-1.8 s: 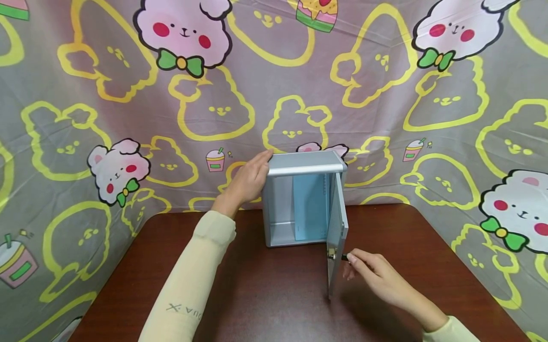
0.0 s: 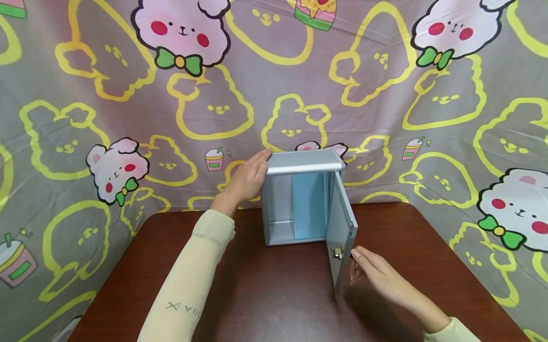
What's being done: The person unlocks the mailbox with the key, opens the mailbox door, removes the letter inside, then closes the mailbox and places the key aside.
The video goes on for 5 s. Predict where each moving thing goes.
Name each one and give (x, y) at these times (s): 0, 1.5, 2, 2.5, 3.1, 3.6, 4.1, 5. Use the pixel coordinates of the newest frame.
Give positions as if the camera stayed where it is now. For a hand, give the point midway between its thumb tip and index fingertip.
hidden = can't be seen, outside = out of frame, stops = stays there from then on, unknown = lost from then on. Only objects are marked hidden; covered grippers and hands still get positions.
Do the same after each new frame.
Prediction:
silver mailbox door: (341, 233) (358, 228) (364, 226) stops
right hand: (353, 262) (372, 237) (377, 235) unknown

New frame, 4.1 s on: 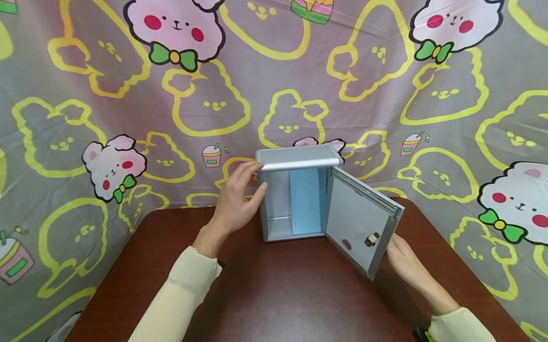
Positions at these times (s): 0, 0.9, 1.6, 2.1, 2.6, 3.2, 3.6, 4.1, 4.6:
left hand: (265, 175) (280, 197) (292, 205) (292, 207) (293, 205) stops

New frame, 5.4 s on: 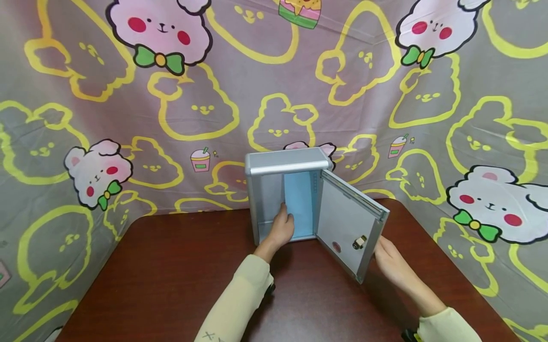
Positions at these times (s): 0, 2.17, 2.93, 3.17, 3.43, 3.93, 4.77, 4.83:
light blue envelope: hidden (296, 209) (297, 213) (297, 214) (297, 217) (295, 220) (298, 226) (298, 227)

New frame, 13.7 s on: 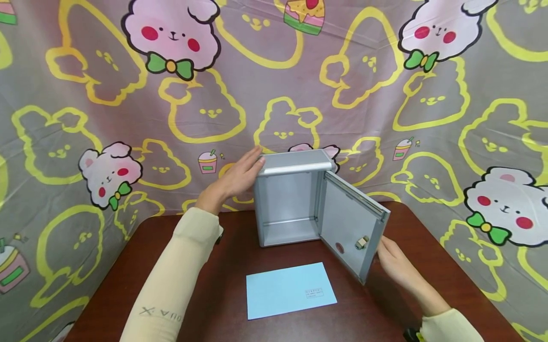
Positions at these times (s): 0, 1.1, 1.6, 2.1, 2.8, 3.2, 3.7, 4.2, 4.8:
silver mailbox door: (352, 226) (352, 226) (351, 226) (351, 226) (349, 227) (347, 229) (341, 229) (334, 230) (326, 231)
right hand: (365, 236) (365, 234) (365, 234) (365, 235) (362, 235) (358, 241) (349, 244) (343, 253) (335, 256)

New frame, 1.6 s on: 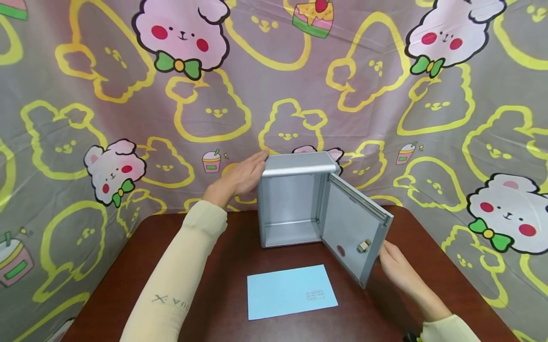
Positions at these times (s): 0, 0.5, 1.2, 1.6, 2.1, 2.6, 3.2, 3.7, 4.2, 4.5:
silver mailbox door: (355, 229) (355, 229) (353, 230) (350, 231) (344, 232) (337, 232) (329, 233) (323, 232) (318, 231) (315, 229)
black-headed key: hidden hidden hidden hidden hidden hidden (336, 253) (327, 252) (319, 250) (313, 249)
right hand: (368, 237) (368, 238) (365, 238) (361, 243) (352, 247) (346, 255) (338, 258) (329, 258) (322, 258) (316, 258)

